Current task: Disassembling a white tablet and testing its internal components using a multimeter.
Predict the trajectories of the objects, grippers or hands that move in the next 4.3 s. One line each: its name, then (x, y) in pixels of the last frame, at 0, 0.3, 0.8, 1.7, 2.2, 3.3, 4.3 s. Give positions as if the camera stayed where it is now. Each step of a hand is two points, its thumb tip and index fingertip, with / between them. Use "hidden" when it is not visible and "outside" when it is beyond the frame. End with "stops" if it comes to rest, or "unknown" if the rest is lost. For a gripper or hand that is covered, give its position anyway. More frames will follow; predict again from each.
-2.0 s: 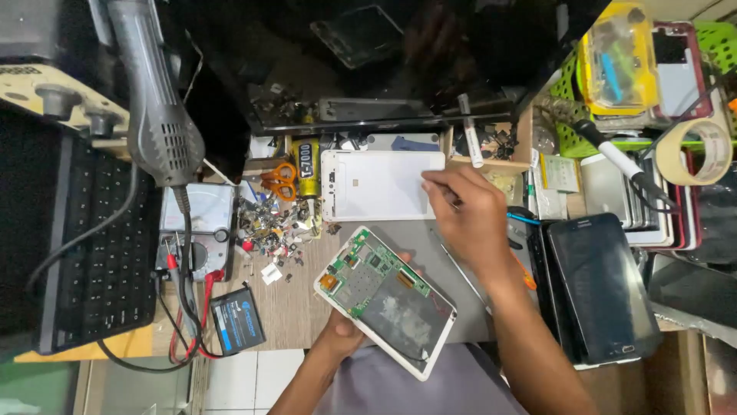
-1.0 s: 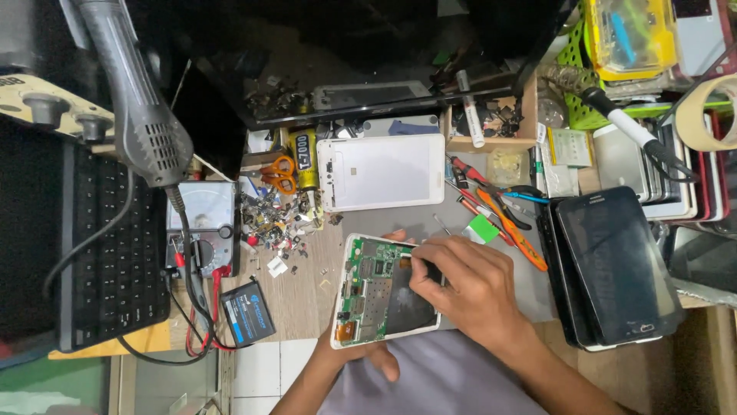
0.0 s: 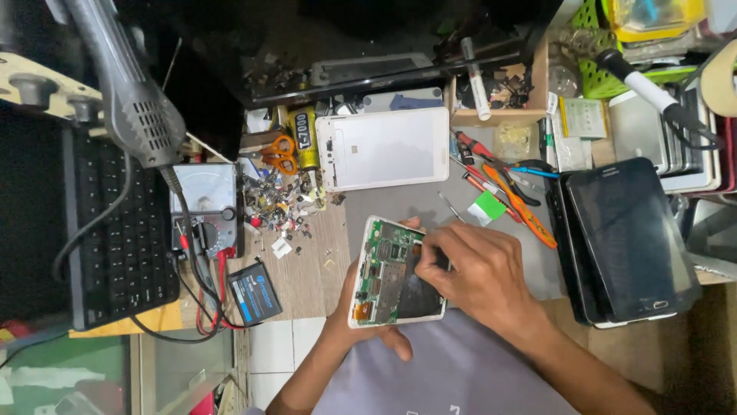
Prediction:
opened white tablet with exposed green circuit board: (396, 273) (398, 275) (401, 276) (402, 279) (404, 279) (399, 277) (414, 299)
left hand: (400, 357)/(406, 229) (403, 359)/(409, 233) (405, 358)/(411, 235) (403, 359)/(413, 236) (407, 358)/(418, 238) (323, 245)/(420, 224) (368, 251)/(432, 280)
right hand: (437, 241)/(437, 256) (438, 244)/(436, 256) (439, 245)/(439, 260) (438, 245)/(439, 259) (442, 244)/(442, 259) (444, 248)/(440, 245) (405, 260)/(410, 250)

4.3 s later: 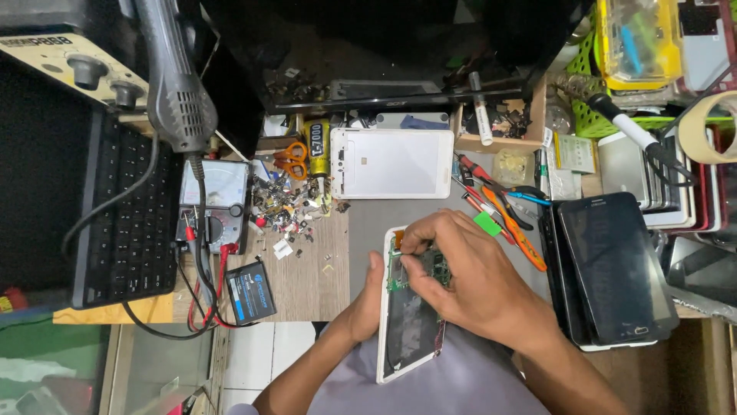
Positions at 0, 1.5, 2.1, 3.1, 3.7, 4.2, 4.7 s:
opened white tablet with exposed green circuit board: (411, 304) (409, 291) (409, 295) (403, 284) (380, 265) (349, 271) (353, 271)
left hand: (372, 253)/(430, 289) (357, 242)/(443, 245) (357, 248)/(429, 246) (353, 231)/(438, 240) (374, 237)/(373, 258) (323, 243)/(328, 243) (335, 233)/(340, 234)
right hand: (410, 260)/(415, 251) (498, 221)/(520, 211) (433, 257)/(448, 241) (467, 231)/(473, 224) (486, 276)/(486, 262) (484, 230)/(482, 217) (464, 192)/(467, 191)

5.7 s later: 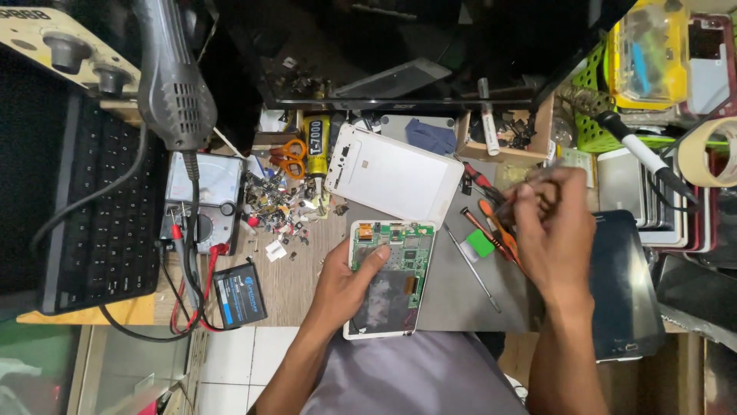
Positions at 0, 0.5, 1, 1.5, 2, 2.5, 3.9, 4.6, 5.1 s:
opened white tablet with exposed green circuit board: (388, 279) (396, 285) (421, 289) (421, 288) (425, 289) (420, 290) (410, 281) (396, 268) (395, 263)
slim metal tool with red grip: (524, 196) (510, 247) (494, 252) (488, 250) (482, 249) (480, 249) (496, 265) (465, 276) (474, 273)
left hand: (386, 247)/(387, 255) (370, 247)/(375, 237) (405, 249)/(415, 236) (407, 247)/(416, 236) (410, 248)/(420, 242) (396, 237)/(417, 245) (437, 289)/(373, 193) (432, 270)/(333, 189) (424, 265)/(328, 190)
right hand: (526, 188)/(534, 180) (499, 251)/(505, 243) (489, 257)/(505, 247) (480, 254)/(495, 245) (477, 257)/(492, 245) (474, 255)/(488, 244) (509, 255)/(490, 257) (441, 286)/(434, 269) (446, 279)/(440, 259)

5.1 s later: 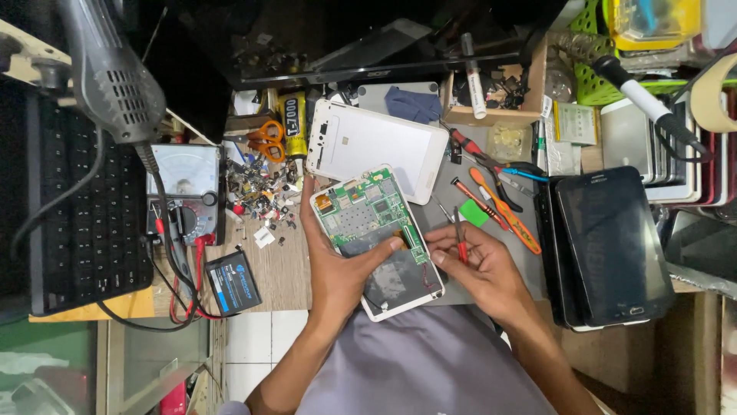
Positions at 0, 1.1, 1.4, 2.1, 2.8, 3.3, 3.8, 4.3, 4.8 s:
opened white tablet with exposed green circuit board: (377, 242) (375, 233) (377, 233) (379, 234) (356, 255) (371, 259) (402, 252) (398, 257) (379, 263)
slim metal tool with red grip: (462, 247) (452, 252) (449, 253) (451, 254) (485, 235) (476, 248) (483, 244) stops
left hand: (403, 243)/(298, 172) (404, 235)/(293, 178) (398, 231)/(305, 184) (390, 231)/(301, 190) (375, 233)/(336, 164) (418, 265)/(425, 191) (426, 301)/(418, 217) (432, 294)/(426, 213) (314, 297)/(287, 275)
right hand: (433, 255)/(427, 235) (417, 250)/(439, 242) (418, 251)/(437, 248) (425, 253)/(430, 243) (486, 229)/(480, 219) (477, 243)/(470, 230) (508, 220)/(501, 209) (480, 266)/(474, 256) (441, 272)/(444, 265)

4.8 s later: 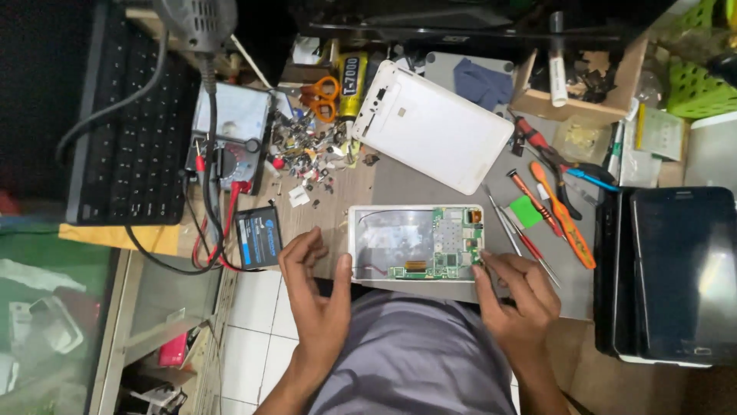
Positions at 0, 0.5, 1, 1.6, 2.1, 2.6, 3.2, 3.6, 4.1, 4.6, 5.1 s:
opened white tablet with exposed green circuit board: (416, 243) (423, 243) (432, 243) (443, 244) (440, 244) (440, 244) (446, 240) (437, 239) (443, 242) stops
white tablet back cover: (432, 127) (432, 127) (432, 127) (432, 127) (435, 131) (429, 154) (437, 154) stops
copper-orange precision screwdriver: (534, 202) (534, 202) (534, 202) (534, 202) hidden hidden (531, 195) (587, 205) (554, 257) (545, 261) (558, 270)
left hand: (345, 262)/(321, 234) (359, 286)/(334, 250) (384, 258)/(362, 231) (426, 226)/(418, 198) (407, 154)/(379, 122) (399, 202)/(381, 171) (432, 239)/(423, 200) (463, 284)/(471, 233) (457, 286)/(472, 228) (461, 282)/(471, 227) (471, 285)/(482, 227)
right hand: (481, 265)/(486, 257) (484, 259)/(483, 260) (492, 259)/(491, 261) (497, 264)/(495, 260) (500, 157)/(521, 123) (502, 158)/(510, 128) (530, 202)/(532, 185) (583, 190)/(606, 189) (560, 258)/(595, 228) (548, 262)/(571, 238) (562, 268)/(594, 242)

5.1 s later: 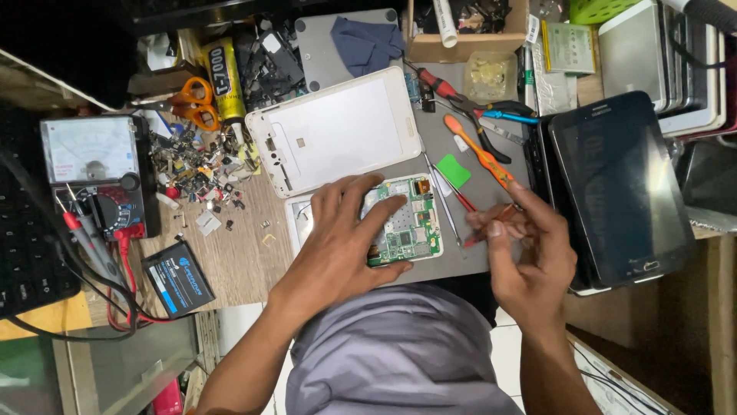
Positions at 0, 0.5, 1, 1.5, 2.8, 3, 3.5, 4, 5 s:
opened white tablet with exposed green circuit board: (374, 224) (391, 254) (401, 262) (406, 269) (415, 278) (414, 278) (414, 276) (415, 277) (429, 270)
copper-orange precision screwdriver: (489, 227) (496, 291) (495, 311) (501, 316) (504, 336) (503, 336) (505, 334) (503, 330) (551, 320)
left hand: (411, 266)/(405, 201) (433, 303)/(365, 243) (461, 323)/(346, 302) (462, 329)/(359, 317) (459, 332)/(366, 325) (458, 329)/(367, 323) (462, 326)/(367, 320) (460, 329)/(372, 324) (466, 305)/(355, 232)
right hand: (495, 224)/(517, 187) (436, 306)/(447, 281) (437, 305)/(443, 295) (442, 315)/(449, 305) (452, 323)/(461, 320) (454, 322)/(461, 318) (452, 320)/(462, 314) (453, 318)/(464, 315) (504, 325)/(512, 294)

